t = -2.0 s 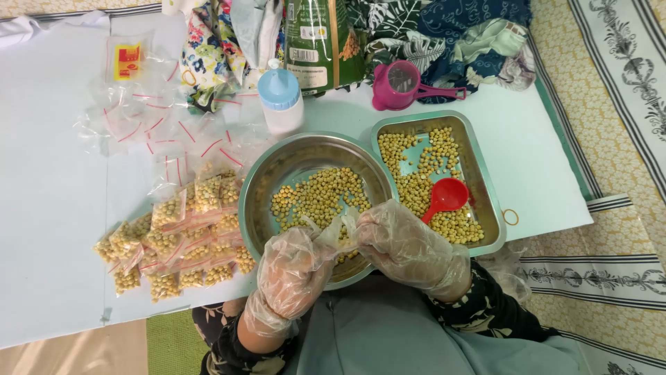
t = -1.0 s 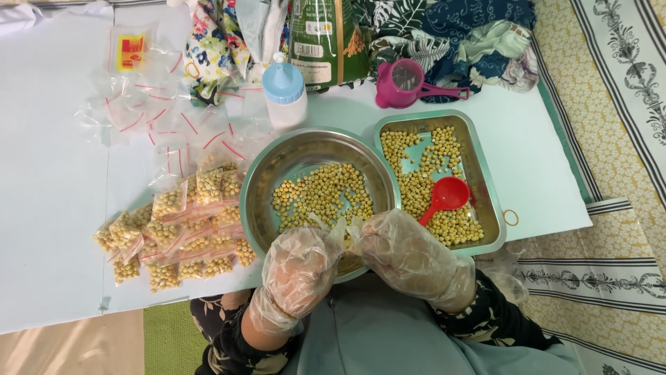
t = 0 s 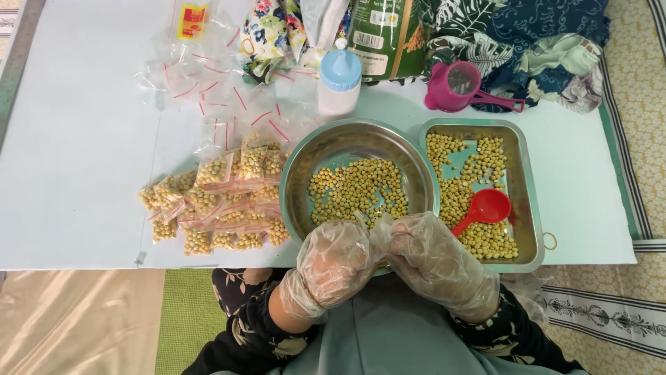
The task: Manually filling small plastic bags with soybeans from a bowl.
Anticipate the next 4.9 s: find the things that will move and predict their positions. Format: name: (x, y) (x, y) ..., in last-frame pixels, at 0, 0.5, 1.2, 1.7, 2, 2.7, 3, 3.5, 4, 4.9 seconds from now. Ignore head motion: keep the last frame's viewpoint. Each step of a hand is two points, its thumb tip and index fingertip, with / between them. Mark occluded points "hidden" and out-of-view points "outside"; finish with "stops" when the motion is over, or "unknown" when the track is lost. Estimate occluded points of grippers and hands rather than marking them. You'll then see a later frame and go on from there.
small zip bag of soybeans: (381, 250) (375, 250) (350, 246) (263, 203) (215, 176) (213, 160) stops
round steel bowl: (360, 198) (360, 198) (360, 198) (360, 198) (360, 198) (360, 198) (360, 198) (360, 198) (360, 198) (383, 202)
left hand: (378, 245)/(384, 236) (351, 245)/(354, 232) (316, 254)/(311, 248) (221, 204)/(219, 175) (177, 175)/(172, 174) (279, 212)/(275, 185) (365, 242)/(359, 237) (380, 259)/(388, 234) (395, 274)/(410, 242) (393, 281)/(401, 256)
right hand: (384, 252)/(386, 251) (386, 255)/(381, 246) (366, 259)/(354, 250) (266, 204)/(252, 197) (214, 159)/(196, 154) (297, 202)/(290, 190) (371, 241)/(369, 232) (395, 245)/(402, 243) (414, 242)/(414, 235) (418, 258)/(422, 258)

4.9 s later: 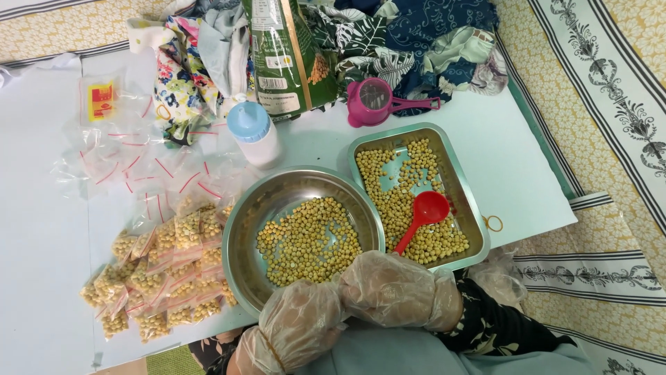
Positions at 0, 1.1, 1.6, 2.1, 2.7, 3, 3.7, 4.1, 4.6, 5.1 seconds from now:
round steel bowl: (304, 246) (304, 256) (300, 256) (300, 253) (297, 250) (295, 253) stops
left hand: (334, 323)/(335, 295) (319, 320)/(310, 271) (292, 311)/(287, 281) (298, 319)/(297, 287) (322, 322)/(322, 281) (354, 334)/(358, 272) (356, 330)/(363, 280) (339, 342)/(355, 280) (325, 353)/(328, 310) (255, 302)/(251, 271)
right hand: (339, 304)/(344, 301) (330, 286)/(329, 276) (369, 261)/(355, 244) (366, 270)/(355, 255) (399, 296)/(382, 262) (389, 297)/(383, 261) (395, 295)/(383, 258) (369, 311)/(359, 284) (351, 319)/(330, 286) (297, 281)/(274, 259)

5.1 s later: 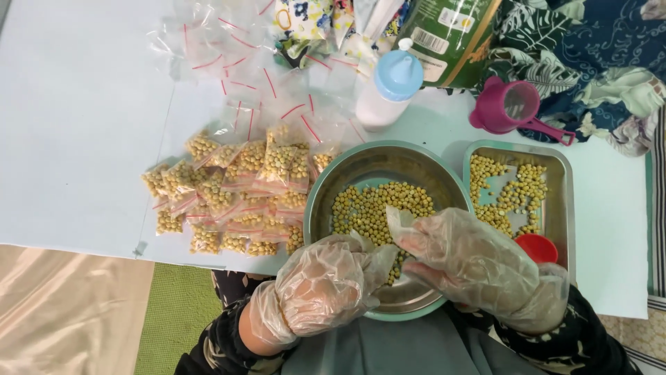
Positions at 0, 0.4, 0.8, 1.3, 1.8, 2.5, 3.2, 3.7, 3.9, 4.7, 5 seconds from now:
small clear zip bag with red seal: hidden hidden (325, 130) (362, 156) (432, 272) (442, 285) (437, 270) (431, 271) (438, 277) (434, 285) (434, 288)
left hand: (381, 277)/(394, 246) (370, 277)/(383, 238) (366, 279)/(377, 238) (363, 267)/(364, 238) (444, 312)/(438, 253) (452, 301)/(451, 266) (415, 300)/(408, 251) (398, 266)/(397, 247) (425, 291)/(440, 267) (440, 299)/(431, 253) (460, 304)/(444, 260)
right hand: (412, 271)/(400, 239) (362, 167)/(349, 143) (340, 128)/(325, 112) (375, 165)/(369, 151) (432, 297)/(441, 275) (453, 296)/(459, 281) (463, 285)/(476, 282) (456, 294)/(471, 290) (455, 288)/(464, 285) (449, 317)/(441, 303) (439, 316)/(430, 296)

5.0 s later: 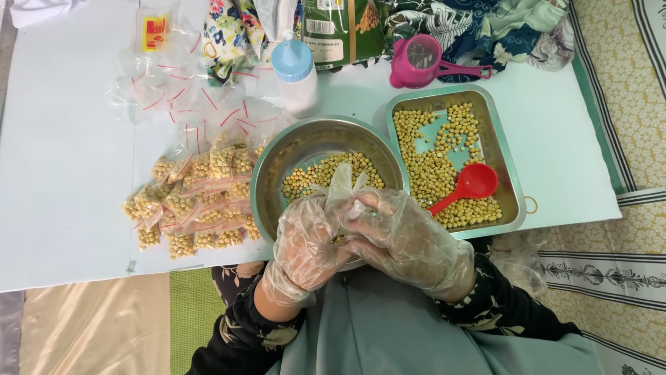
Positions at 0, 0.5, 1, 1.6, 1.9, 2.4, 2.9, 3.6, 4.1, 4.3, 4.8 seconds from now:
small clear zip bag with red seal: (343, 222) (345, 223) (305, 210) (306, 206) (311, 207) (320, 207) (323, 211) (331, 214) stops
left hand: (371, 230)/(344, 195) (362, 231)/(351, 202) (316, 218)/(299, 185) (323, 214)/(304, 183) (326, 215)/(308, 180) (333, 219)/(317, 185) (336, 222)/(320, 187) (340, 224)/(328, 193) stops
right hand: (353, 244)/(343, 230) (358, 223)/(339, 219) (366, 210)/(355, 194) (338, 248)/(349, 231) (368, 235)/(389, 216) (357, 223)/(343, 187) (387, 221)/(369, 216) (379, 214)/(353, 203) (364, 241)/(348, 219) (357, 233)/(348, 223) (377, 216)/(355, 208)

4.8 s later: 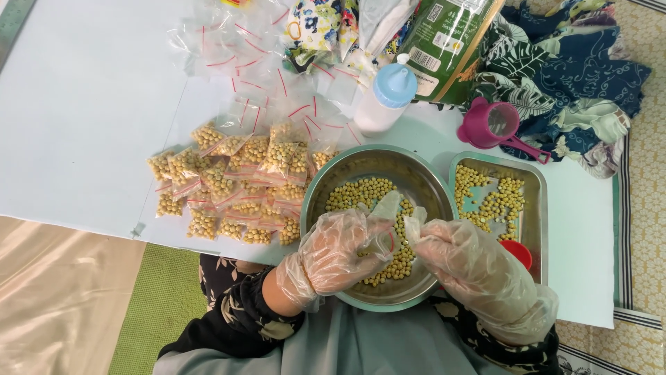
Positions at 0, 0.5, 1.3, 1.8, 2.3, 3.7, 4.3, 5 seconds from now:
right hand: (427, 262)/(413, 249) (427, 254)/(410, 234) (390, 258)/(377, 240) (419, 254)/(399, 245) (414, 251)/(402, 234) (409, 257)/(395, 239) (399, 276)/(380, 234) (437, 258)/(421, 242)

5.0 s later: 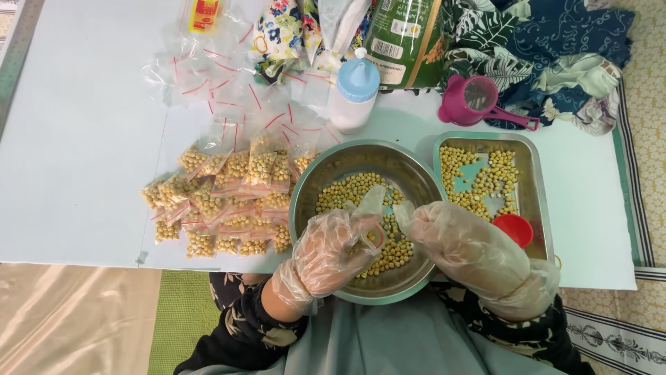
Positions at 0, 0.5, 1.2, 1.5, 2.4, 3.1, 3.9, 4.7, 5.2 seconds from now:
small clear zip bag with red seal: (369, 239) (372, 243) (367, 244) (369, 243) (368, 242) (364, 246) (388, 244) (376, 249) (379, 244)
left hand: (376, 245)/(380, 217) (378, 246)/(380, 214) (379, 248)/(381, 222) (379, 247)/(380, 222) (370, 250)/(376, 219) (366, 261)/(376, 227) (387, 253)/(399, 221) (383, 256)/(396, 219) (382, 270)/(397, 216)
right hand: (426, 240)/(407, 226) (391, 235)/(402, 237) (372, 258)/(377, 238) (412, 242)/(409, 211) (415, 243)/(388, 227) (395, 250)/(391, 242) (443, 245)/(432, 241) (410, 259)/(391, 238) (410, 252)/(393, 240)

